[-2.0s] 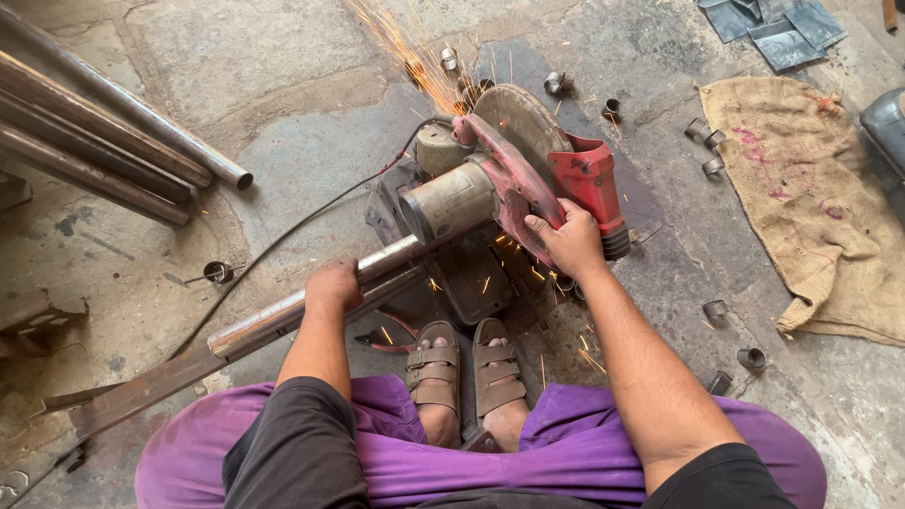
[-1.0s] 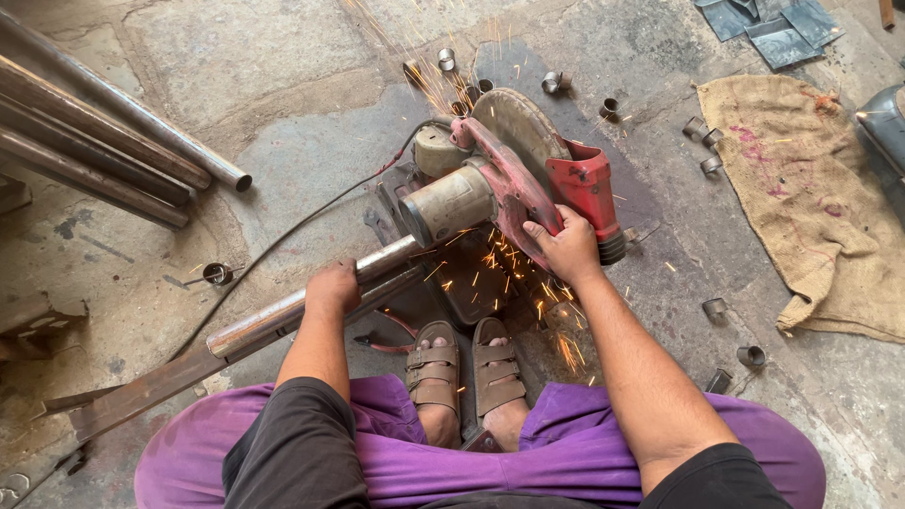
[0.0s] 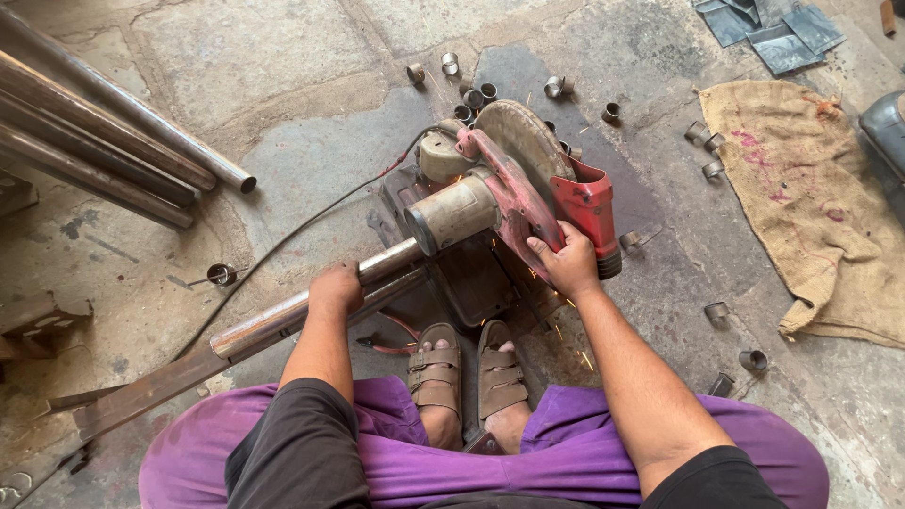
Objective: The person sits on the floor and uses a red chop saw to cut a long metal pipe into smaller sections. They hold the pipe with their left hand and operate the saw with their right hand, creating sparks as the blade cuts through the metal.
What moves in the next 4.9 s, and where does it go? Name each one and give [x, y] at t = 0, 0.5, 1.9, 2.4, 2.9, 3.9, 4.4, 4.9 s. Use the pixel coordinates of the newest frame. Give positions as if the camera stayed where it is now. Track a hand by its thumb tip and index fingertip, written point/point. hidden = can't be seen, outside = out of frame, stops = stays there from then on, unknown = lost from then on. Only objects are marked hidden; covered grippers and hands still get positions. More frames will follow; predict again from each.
red chop saw: [506, 199] [507, 202] [508, 135] [507, 139] [507, 166] [509, 183] stops
left hand: [360, 290]/[352, 271] [361, 291]/[353, 271] [372, 306]/[364, 271] [363, 292]/[355, 277] stops
right hand: [529, 240]/[541, 230] [530, 245]/[542, 235] [502, 121]/[520, 134] [506, 131]/[526, 142] [520, 181]/[539, 185] [528, 212]/[544, 205] [530, 215]/[545, 208] [530, 220]/[544, 214]

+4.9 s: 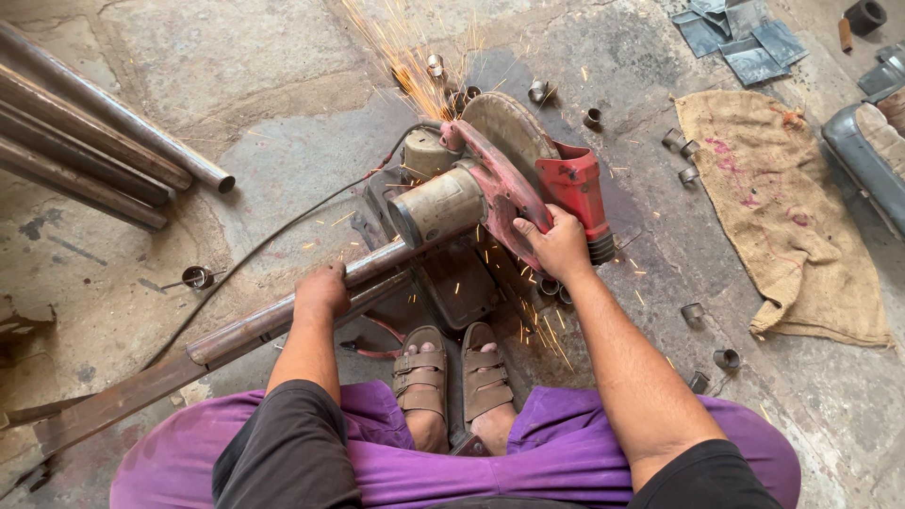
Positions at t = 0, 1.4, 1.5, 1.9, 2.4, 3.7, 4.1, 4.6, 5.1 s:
red chop saw: [493, 191] [492, 129] [492, 129] [491, 130] [489, 131] [488, 175] [491, 180] stops
long metal pipe: [346, 277] [354, 268] [363, 270] [354, 270] stops
left hand: [340, 293]/[339, 273] [359, 283]/[354, 254] [363, 287]/[364, 260] [357, 287]/[352, 260] [361, 284]/[356, 266] [363, 285]/[355, 266] [363, 285]/[355, 259] stops
right hand: [515, 222]/[528, 216] [483, 97]/[502, 118] [483, 98]/[502, 119] [483, 100]/[502, 120] [483, 101]/[500, 122] [506, 206]/[526, 194] [509, 216]/[527, 205] stops

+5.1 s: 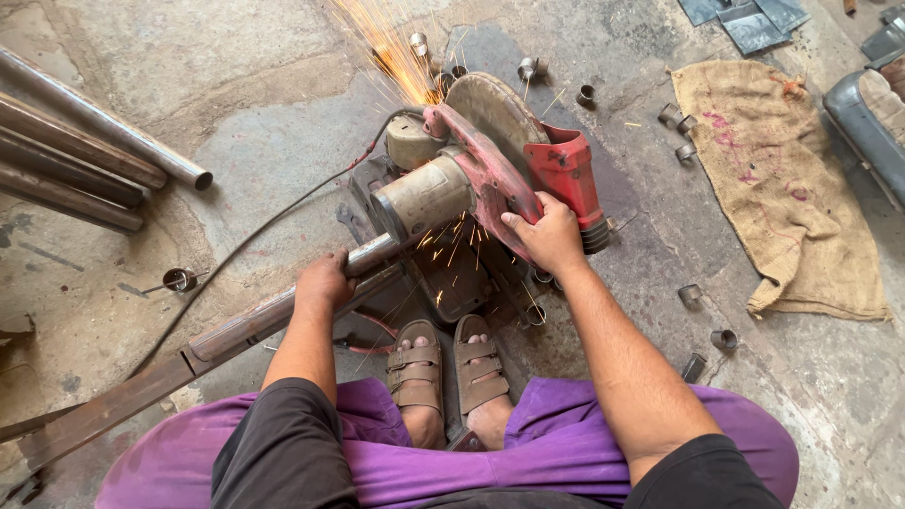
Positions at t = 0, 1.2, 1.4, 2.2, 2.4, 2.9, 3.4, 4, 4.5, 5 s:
right hand: [504, 216]/[521, 203] [505, 218]/[519, 204] [506, 220]/[519, 206] [510, 225]/[522, 210] [507, 227]/[519, 212] [506, 231]/[519, 217] [506, 234]/[519, 219] stops

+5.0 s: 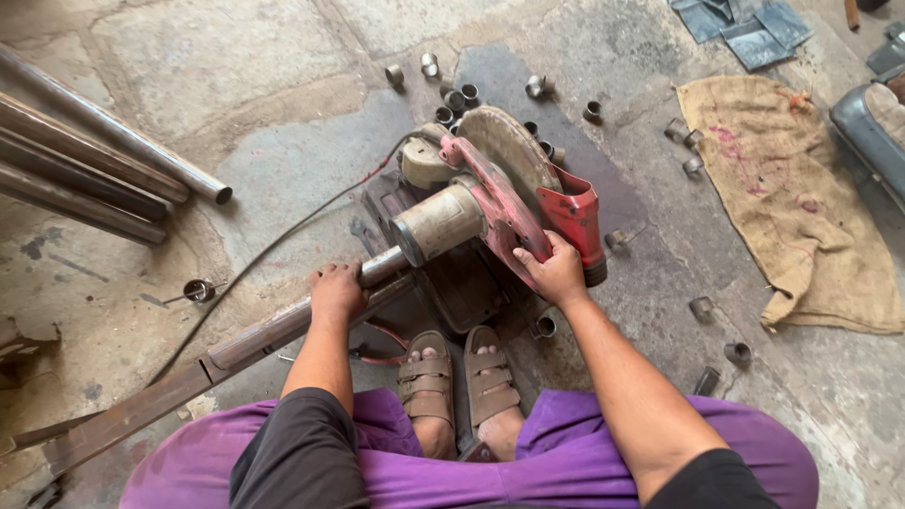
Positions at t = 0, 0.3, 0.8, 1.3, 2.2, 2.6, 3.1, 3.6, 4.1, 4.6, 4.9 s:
red chop saw: [493, 206] [493, 182] [493, 142] [491, 143] [487, 155] [490, 175] [490, 189] stops
left hand: [366, 292]/[357, 265] [363, 294]/[356, 267] [358, 292]/[350, 271] [359, 291]/[347, 271] [356, 290]/[346, 277] [356, 290]/[347, 279] [355, 289]/[344, 278] [356, 288]/[344, 277] [356, 289]/[339, 276] stops
right hand: [517, 252]/[530, 236] [512, 214]/[530, 201] [491, 138]/[501, 136] [491, 139]/[501, 139] [495, 160]/[509, 158] [509, 199]/[525, 194] [510, 222]/[527, 208] [511, 223]/[527, 207] stops

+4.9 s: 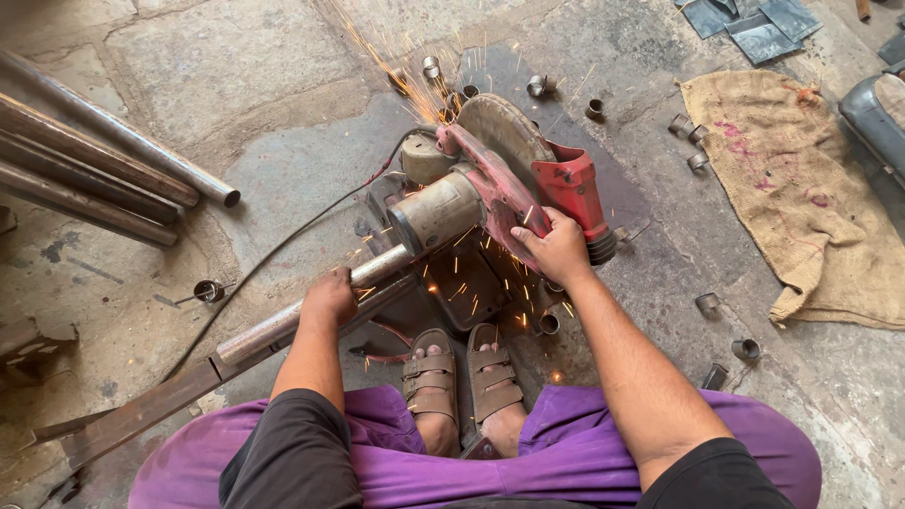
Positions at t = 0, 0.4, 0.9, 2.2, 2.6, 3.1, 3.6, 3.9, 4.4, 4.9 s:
red chop saw: [492, 194] [492, 196] [493, 198] [493, 206] [493, 206] [490, 179] [485, 125] stops
left hand: [358, 289]/[345, 275] [361, 292]/[345, 276] [360, 291]/[345, 276] [361, 291]/[345, 275] [356, 292]/[347, 275] [354, 296]/[343, 269] [340, 303]/[329, 287] [350, 295]/[340, 281] [351, 295]/[342, 281] [341, 289]/[331, 265]
right hand: [515, 231]/[527, 216] [515, 233]/[526, 218] [516, 237]/[526, 222] [517, 249]/[527, 235] [517, 249]/[527, 237] [509, 214]/[522, 203] [478, 113]/[493, 118] [476, 113]/[490, 118] [479, 120]/[496, 124] [484, 120]/[498, 123]

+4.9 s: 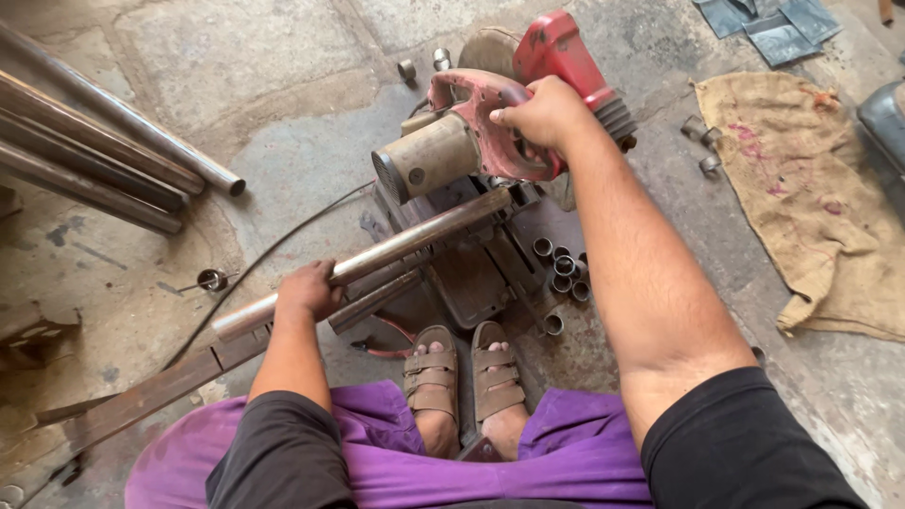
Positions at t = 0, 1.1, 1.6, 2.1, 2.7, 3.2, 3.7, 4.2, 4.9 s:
red chop saw: [496, 130] [493, 117] [490, 118] [490, 118] [496, 161] [496, 174] [495, 180] stops
right hand: [496, 121]/[510, 124] [484, 94]/[503, 100] [482, 98]/[500, 102] [483, 101]/[502, 106] [510, 184]/[529, 180] [514, 204]/[533, 195] [516, 214]/[533, 202] stops

